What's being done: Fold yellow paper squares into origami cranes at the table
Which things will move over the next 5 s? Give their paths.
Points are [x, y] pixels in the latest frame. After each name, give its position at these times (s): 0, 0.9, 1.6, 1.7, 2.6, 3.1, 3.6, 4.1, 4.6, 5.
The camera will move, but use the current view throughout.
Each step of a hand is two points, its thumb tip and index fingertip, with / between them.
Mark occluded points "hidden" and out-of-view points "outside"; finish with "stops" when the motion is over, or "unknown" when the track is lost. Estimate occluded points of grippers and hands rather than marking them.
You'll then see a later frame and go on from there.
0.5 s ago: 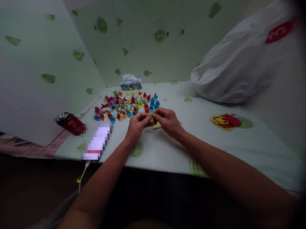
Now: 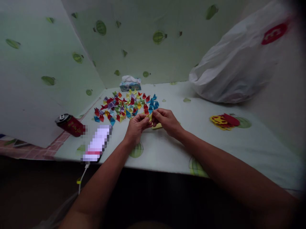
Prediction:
small yellow origami crane: [150, 118] [150, 117] [147, 123] [145, 124] [145, 120] stops
left hand: [152, 118]/[148, 118] [150, 118]/[147, 114] [146, 123]/[146, 123] [143, 124]/[144, 125] [137, 119]/[139, 117] [126, 122]/[129, 116] [84, 151]/[82, 146] [94, 151]/[90, 145] [96, 150]/[90, 145] [96, 151]/[91, 144]
right hand: [150, 112]/[153, 119] [153, 116]/[153, 118] [151, 121]/[149, 122] [151, 121]/[149, 122] [156, 113]/[157, 107] [155, 115]/[156, 109] [155, 115]/[156, 109] [155, 115]/[157, 109] [157, 114]/[158, 108] [162, 112]/[164, 105]

